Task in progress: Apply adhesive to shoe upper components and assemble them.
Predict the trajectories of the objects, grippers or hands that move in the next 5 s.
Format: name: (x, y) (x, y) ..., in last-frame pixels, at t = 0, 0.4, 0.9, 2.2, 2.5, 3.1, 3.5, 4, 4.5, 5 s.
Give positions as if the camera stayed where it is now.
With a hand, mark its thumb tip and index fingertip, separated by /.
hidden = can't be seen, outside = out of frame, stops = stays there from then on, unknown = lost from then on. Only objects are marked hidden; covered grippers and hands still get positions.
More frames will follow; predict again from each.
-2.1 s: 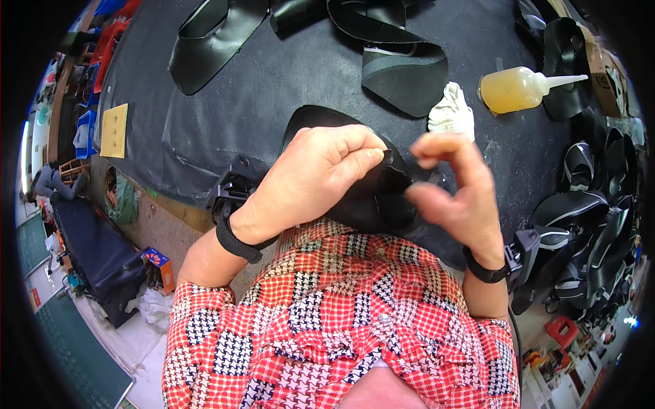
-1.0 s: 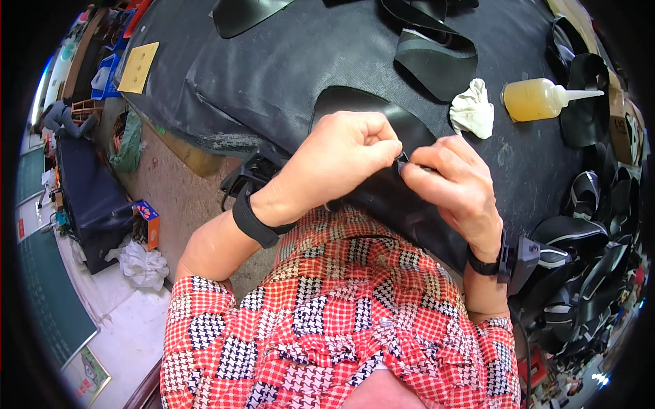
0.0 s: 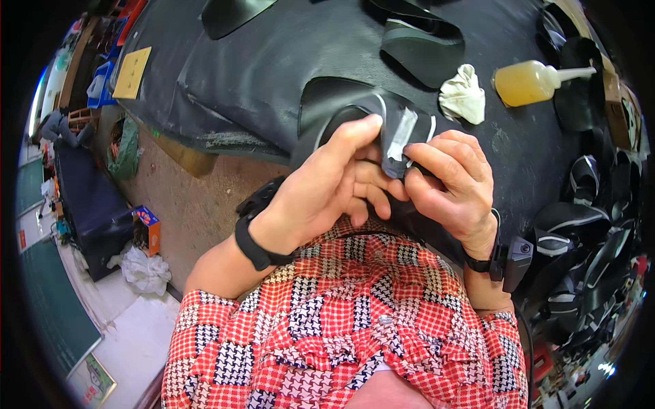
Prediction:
black shoe upper with white tape strips: (368, 123) (398, 126) (398, 103) (433, 54) (457, 53) (471, 48) (459, 47) (471, 65) (456, 61) (456, 61)
squeeze bottle of yellow glue: (526, 83) (526, 83) (526, 83) (526, 83) (526, 83) (526, 83) (583, 120) (628, 206) (623, 153) (615, 142)
left hand: (364, 105)/(396, 166) (390, 147)/(409, 163) (402, 134)/(402, 133) (438, 71)/(459, 83) (475, 87)/(481, 78) (482, 70)/(476, 64) (473, 77)/(467, 66) (488, 111)/(497, 105) (486, 110)/(481, 99) (486, 106)/(481, 95)
right hand: (412, 177)/(420, 178) (425, 183)/(442, 183) (432, 154)/(443, 162) (471, 98)/(466, 77) (505, 98)/(492, 82) (542, 107)/(506, 70) (592, 142)/(579, 112) (620, 217)/(629, 202) (608, 163)/(618, 148) (598, 154)/(609, 138)

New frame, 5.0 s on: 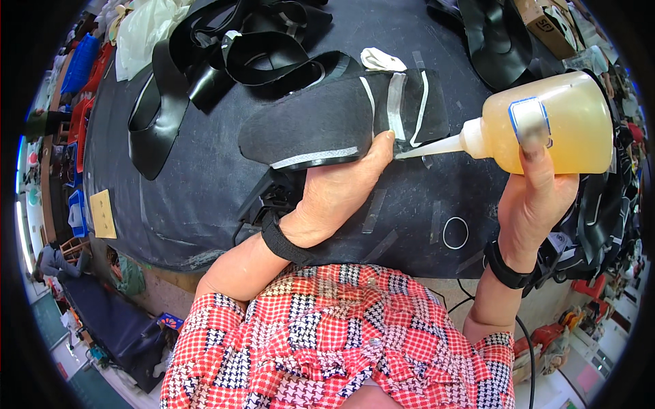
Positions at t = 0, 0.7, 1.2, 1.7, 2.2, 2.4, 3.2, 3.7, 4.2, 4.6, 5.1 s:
black shoe upper with white tape strips: (343, 118) (341, 118) (341, 117) (344, 115) (343, 114) (342, 115) (342, 114) (341, 112) (321, 97) (254, 82) (193, 147)
squeeze bottle of yellow glue: (545, 125) (543, 122) (548, 121) (554, 129) (553, 139) (553, 132) (542, 130) (537, 123) (531, 144) (467, 144) (467, 144)
left hand: (391, 147)/(383, 136) (392, 146)/(384, 136) (391, 145)/(386, 135) (391, 144)/(385, 135) (390, 143)/(386, 132) (390, 145)/(387, 133) (390, 139)/(384, 131) (389, 139)/(385, 132) (328, 115)/(327, 101) (214, 124)/(212, 80) (125, 168)/(179, 82)
right hand: (528, 144)/(541, 105) (527, 138)/(543, 100) (537, 135)/(549, 98) (545, 142)/(557, 104) (549, 156)/(563, 114) (544, 144)/(564, 110) (528, 143)/(542, 107) (528, 135)/(544, 105) (552, 162)/(529, 132) (500, 181)/(446, 141) (302, 171)/(291, 117)

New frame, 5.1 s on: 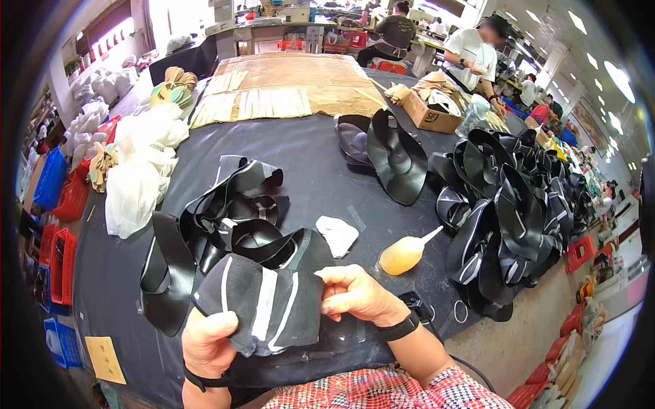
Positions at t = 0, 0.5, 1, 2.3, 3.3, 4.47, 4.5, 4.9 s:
black shoe upper with white tape strips: (261, 305) (346, 109) (394, 151) (384, 179) stops
black shoe upper with white tape strips: (281, 245) (281, 245) (281, 245) (268, 246) (293, 305) (306, 308) (307, 309) (287, 325)
left hand: (231, 317)/(240, 268) (159, 262)/(225, 266) (234, 274)/(253, 280) (328, 274)/(324, 250) (227, 285)/(227, 275) (330, 351)/(328, 334) (326, 353)/(324, 335) (285, 346)/(298, 336)
right hand: (320, 306)/(303, 281) (350, 27)/(340, 23) (410, 153)/(409, 147) (510, 201)/(507, 204) (317, 317)/(313, 313) (333, 300)/(327, 283) (332, 301)/(326, 284) (357, 283)/(354, 296)

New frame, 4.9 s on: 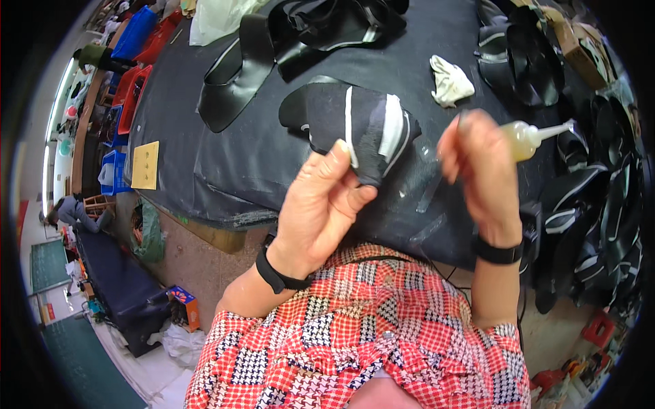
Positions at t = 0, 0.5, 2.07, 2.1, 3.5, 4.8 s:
squeeze bottle of yellow glue: (519, 141) (519, 141) (586, 161) (589, 164) (586, 175) (586, 182)
black shoe upper with white tape strips: (350, 123) (394, 113) (408, 118) stops
left hand: (332, 146)/(357, 142) (402, 133)/(423, 137) (441, 143)/(440, 154) (442, 144)/(442, 155) (448, 147)/(451, 157) (444, 142)/(448, 156)
right hand: (464, 120)/(451, 138) (457, 124)/(438, 119) (595, 182)/(592, 155) (597, 185)/(596, 158) (591, 190)/(596, 168) (590, 197)/(596, 176)

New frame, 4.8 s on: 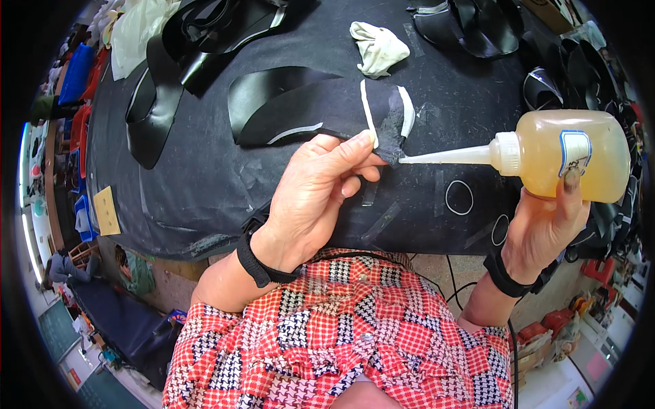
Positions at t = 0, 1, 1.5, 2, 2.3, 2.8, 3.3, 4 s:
squeeze bottle of yellow glue: (567, 154) (585, 165) (568, 163) (546, 148) (466, 123) (471, 118) stops
black shoe upper with white tape strips: (322, 107) (326, 104) (324, 105) (319, 104) (308, 106) (274, 174) (221, 147) outside
left hand: (361, 134)/(370, 150) (378, 125)/(386, 143) (374, 127)/(384, 147) (361, 121)/(359, 133) (286, 152)/(305, 104) (162, 204)/(224, 102) (132, 140)/(183, 73) unknown
right hand: (574, 176)/(578, 141) (592, 192)/(595, 157) (570, 186)/(583, 144) (560, 164)/(537, 131) (477, 128)/(455, 112) (336, 138)/(322, 75) (296, 150)/(289, 147) unknown

